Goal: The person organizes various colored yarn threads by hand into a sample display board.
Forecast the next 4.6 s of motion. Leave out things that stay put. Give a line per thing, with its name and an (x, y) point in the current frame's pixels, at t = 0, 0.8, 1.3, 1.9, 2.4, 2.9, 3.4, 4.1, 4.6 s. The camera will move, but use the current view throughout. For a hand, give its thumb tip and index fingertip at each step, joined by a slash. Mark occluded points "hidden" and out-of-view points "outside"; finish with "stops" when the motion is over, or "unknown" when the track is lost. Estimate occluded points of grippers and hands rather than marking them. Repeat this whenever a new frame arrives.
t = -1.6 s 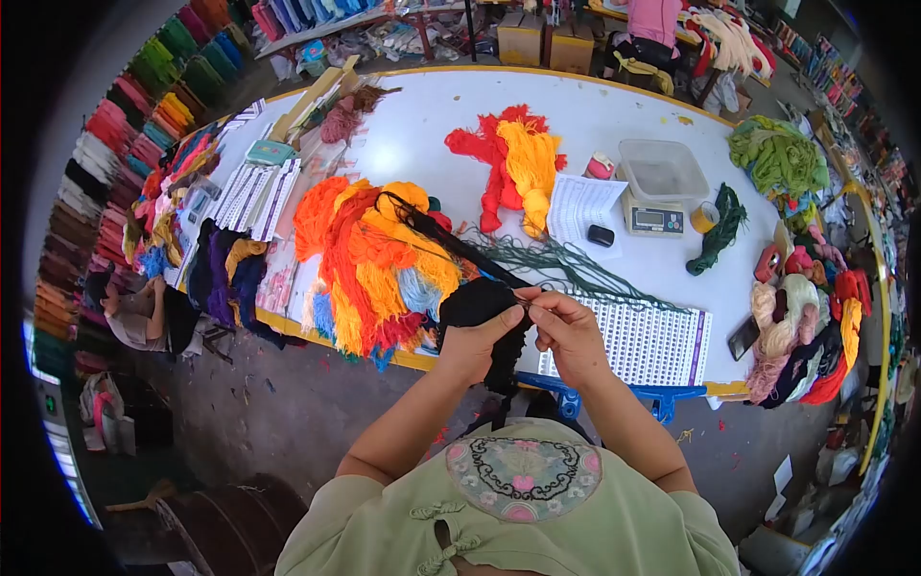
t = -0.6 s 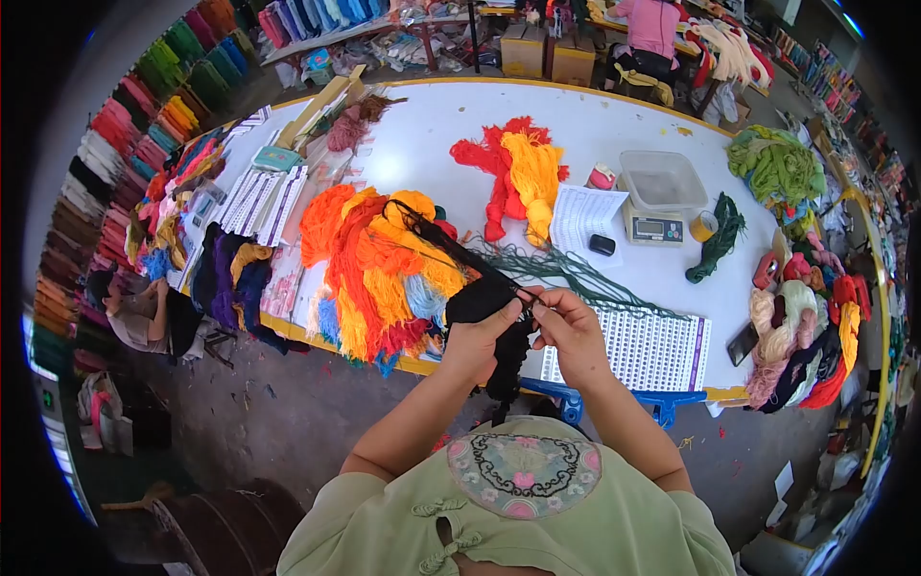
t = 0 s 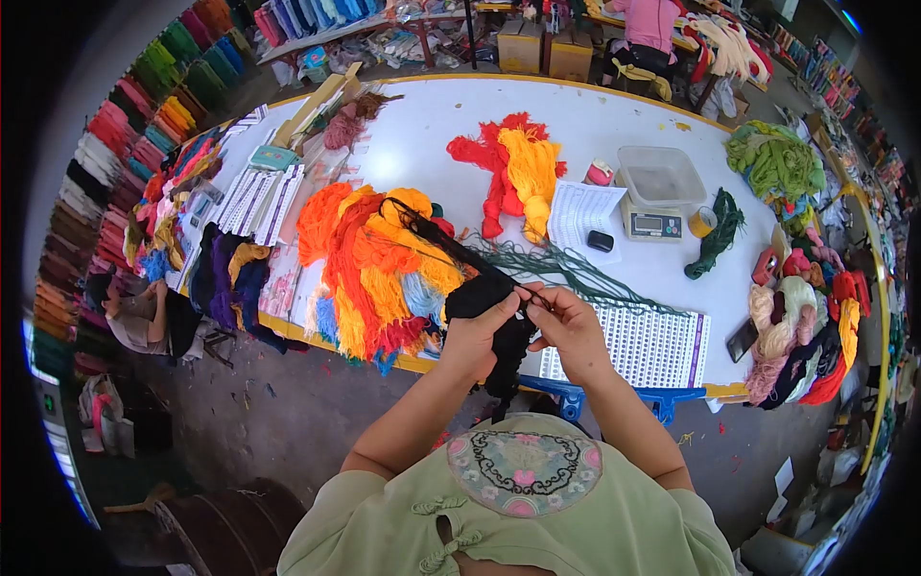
black yarn bundle: (489, 314) (499, 316) (457, 316) (501, 307) (517, 307) (523, 298) (517, 317) (501, 275) (519, 294)
small bunch of black yarn strands: (530, 297) (544, 288) (624, 331) (663, 336) (652, 338) (651, 328) (648, 332) (522, 280) hidden
left hand: (515, 296)/(526, 293) (528, 302)/(534, 288) (388, 265)/(385, 262) (561, 290)/(563, 293) (580, 303)/(578, 311) (572, 290)/(570, 294) (578, 320)/(577, 317) (489, 238)/(489, 237) (532, 292)/(541, 263)
right hand: (536, 304)/(529, 299) (555, 297)/(541, 297) (737, 327)/(731, 329) (611, 303)/(611, 302) (590, 302)/(594, 293) (590, 303)/(588, 294) (592, 305)/(588, 293) (588, 301)/(589, 292) (557, 312)/(559, 295)

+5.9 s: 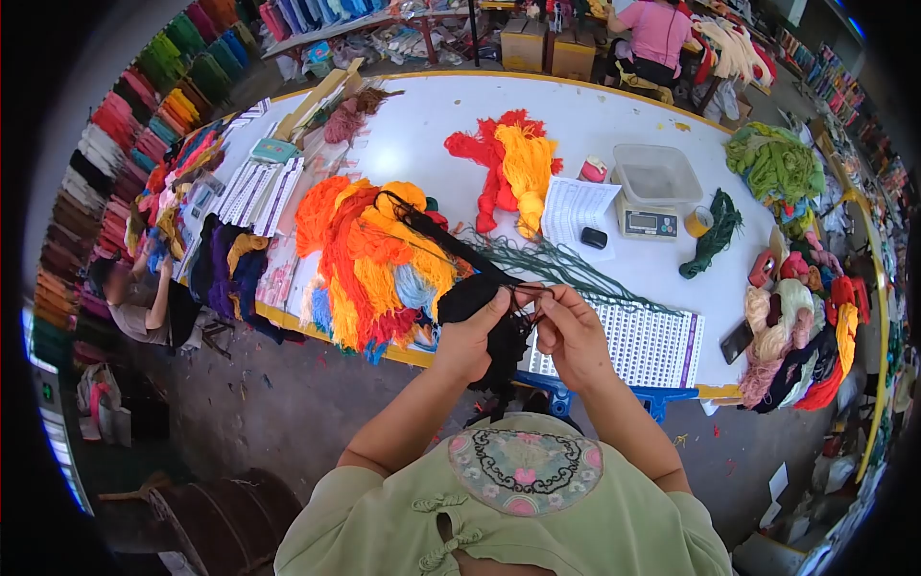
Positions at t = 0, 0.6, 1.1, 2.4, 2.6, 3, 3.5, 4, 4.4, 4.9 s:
black yarn bundle: (484, 314) (493, 310) (511, 298) (485, 271) (500, 297) (511, 298) (523, 285) (521, 298) (499, 264) (516, 221)
small bunch of black yarn strands: (530, 292) (537, 289) (556, 281) (667, 344) (656, 326) (652, 320) (651, 316) (648, 319) (546, 263) hidden
left hand: (505, 290)/(526, 293) (523, 293)/(535, 290) (540, 279)/(552, 276) (526, 262)/(534, 265) (569, 288)/(570, 294) (581, 298)/(580, 304) (576, 287)/(574, 290) (589, 303)/(583, 301) (466, 214)/(470, 216) (497, 219)/(473, 170)
right hand: (549, 297)/(538, 300) (540, 304)/(535, 292) (561, 296)/(556, 293) (665, 307)/(660, 304) (601, 298)/(601, 297) (591, 297)/(593, 292) (592, 298)/(590, 292) (591, 305)/(589, 293) (591, 295)/(589, 294) (629, 277)/(629, 266)

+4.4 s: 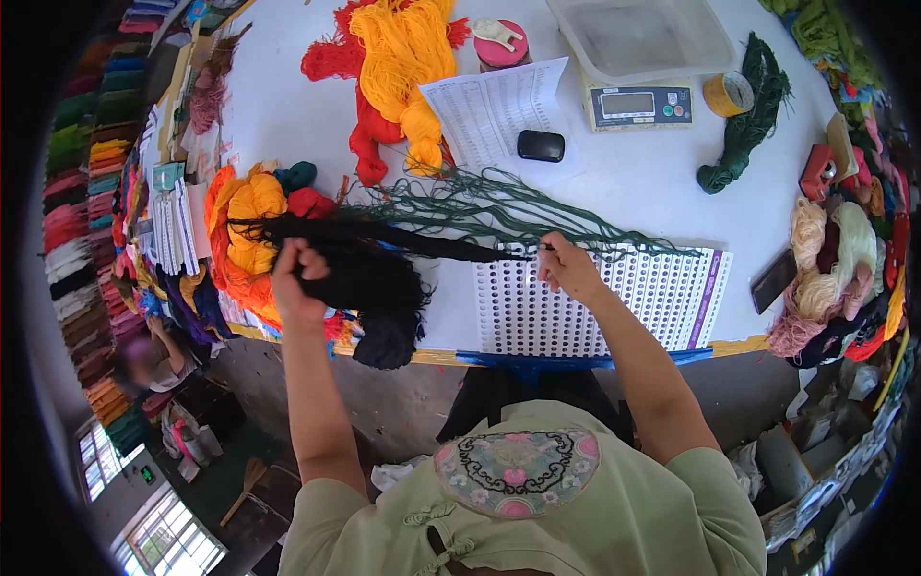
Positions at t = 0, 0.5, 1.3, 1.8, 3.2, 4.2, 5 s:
black yarn bundle: (367, 288) (268, 406) (291, 483) (292, 506) (348, 359) (427, 290) (440, 286)
small bunch of black yarn strands: hidden hidden hidden outside (611, 342) (665, 302) (662, 296)
left hand: (294, 241)/(298, 246) (227, 496)/(179, 371) (298, 492)/(335, 468) (302, 517)/(328, 514) (252, 337)/(254, 339) (542, 265)/(538, 272) (529, 268)/(538, 270)
right hand: (543, 256)/(542, 250) (606, 217)/(606, 196) (352, 494)/(351, 487) (340, 545)/(343, 535) (770, 350)/(765, 351) (556, 263)/(558, 253) (558, 267)/(554, 245)

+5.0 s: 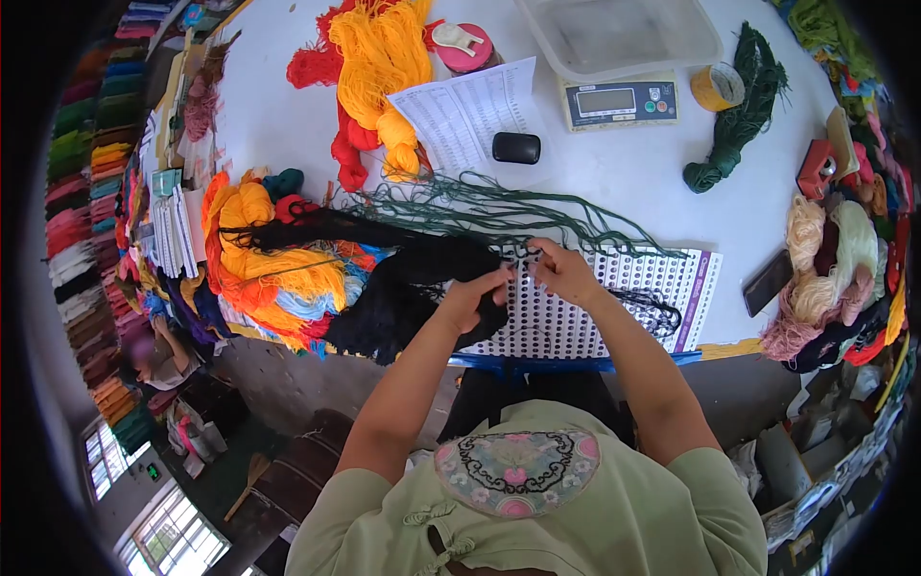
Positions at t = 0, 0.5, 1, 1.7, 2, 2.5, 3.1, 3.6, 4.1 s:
black yarn bundle: (414, 291) (404, 300) (344, 344) (294, 478) (287, 488) (284, 491) (321, 390) (361, 328) (420, 290)
small bunch of black yarn strands: (636, 302) (492, 271) (409, 298) hidden hidden hidden hidden hidden hidden
small bunch of black yarn strands: hidden hidden hidden (340, 474) (335, 494) (328, 501) (533, 368) (593, 339) (641, 298)
left hand: (503, 273)/(511, 274) (455, 272)/(459, 283) (345, 327)/(355, 300) (307, 487)/(332, 463) (291, 498)/(324, 478) (311, 502)/(320, 496) (257, 369)/(260, 366) (419, 304)/(435, 295) (535, 269)/(533, 275)
right hand: (534, 270)/(531, 248) (529, 259)/(534, 253) (509, 285)/(518, 252) (350, 480)/(351, 467) (343, 496)/(345, 490) (341, 508)/(344, 504) (677, 390)/(671, 379) (633, 278)/(632, 269) (547, 267)/(549, 259)

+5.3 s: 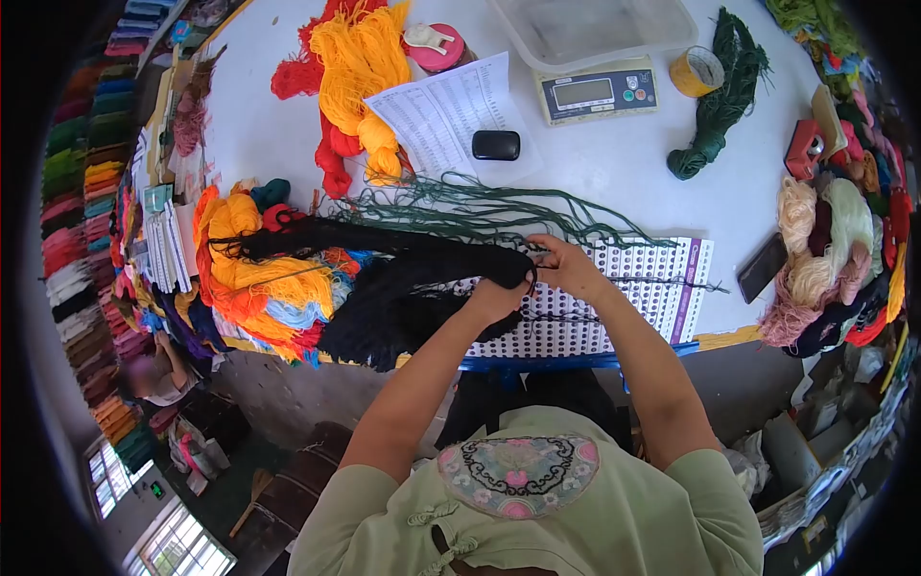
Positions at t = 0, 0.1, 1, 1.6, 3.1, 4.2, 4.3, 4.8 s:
black yarn bundle: (414, 291) (414, 291) (319, 383) (291, 477) (317, 459) (412, 293) (415, 290) (425, 287)
small bunch of black yarn strands: hidden hidden hidden (329, 480) (471, 446) (662, 284) stops
left hand: (533, 278)/(535, 270) (526, 277)/(524, 266) (333, 373)/(362, 322) (318, 482)/(330, 473) (263, 427)/(277, 432) (531, 263)/(525, 272) (531, 262)/(527, 272) (516, 251)/(516, 257)
right hand: (533, 272)/(529, 244) (534, 271)/(532, 248) (442, 350)/(444, 332) (348, 496)/(347, 485) (553, 471)/(551, 457) (550, 262)/(551, 255) (549, 260)/(552, 251) (550, 264)/(548, 247)

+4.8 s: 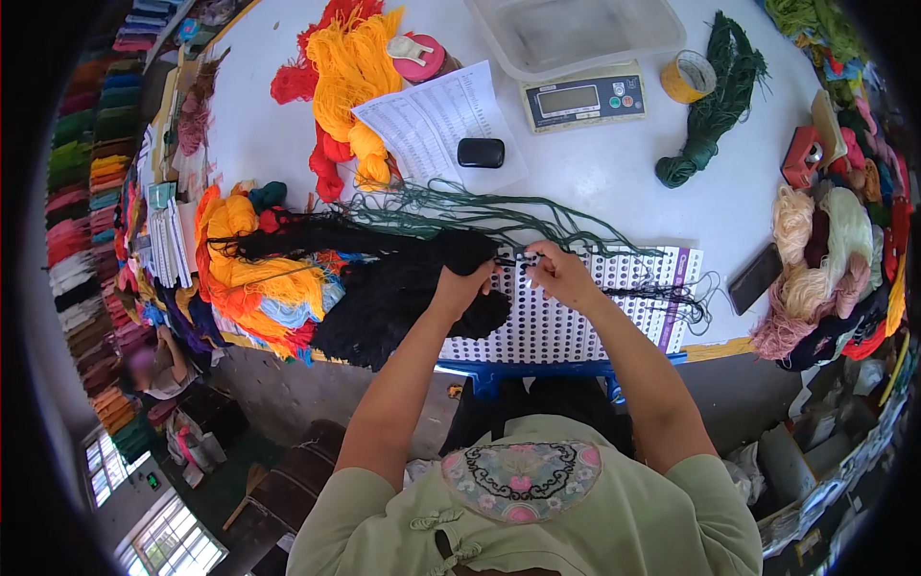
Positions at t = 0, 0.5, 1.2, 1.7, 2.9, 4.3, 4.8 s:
black yarn bundle: (406, 291) (410, 299) (348, 307) (292, 442) (272, 493) (336, 354) (396, 315)
small bunch of black yarn strands: (648, 295) (642, 297) (450, 259) hidden hidden hidden hidden
small bunch of black yarn strands: hidden hidden hidden hidden (305, 508) (630, 318) (657, 308)
left hand: (496, 258)/(496, 264) (519, 292)/(524, 292) (284, 269)/(293, 260) (323, 448)/(341, 403) (280, 497)/(294, 493) (236, 344)/(238, 342) (507, 280)/(510, 279)
right hand: (531, 271)/(530, 254) (533, 278)/(528, 253) (526, 262)/(527, 256) (367, 427)/(365, 413) (311, 520)/(308, 505) (803, 349)/(795, 345) (546, 273)/(551, 265)

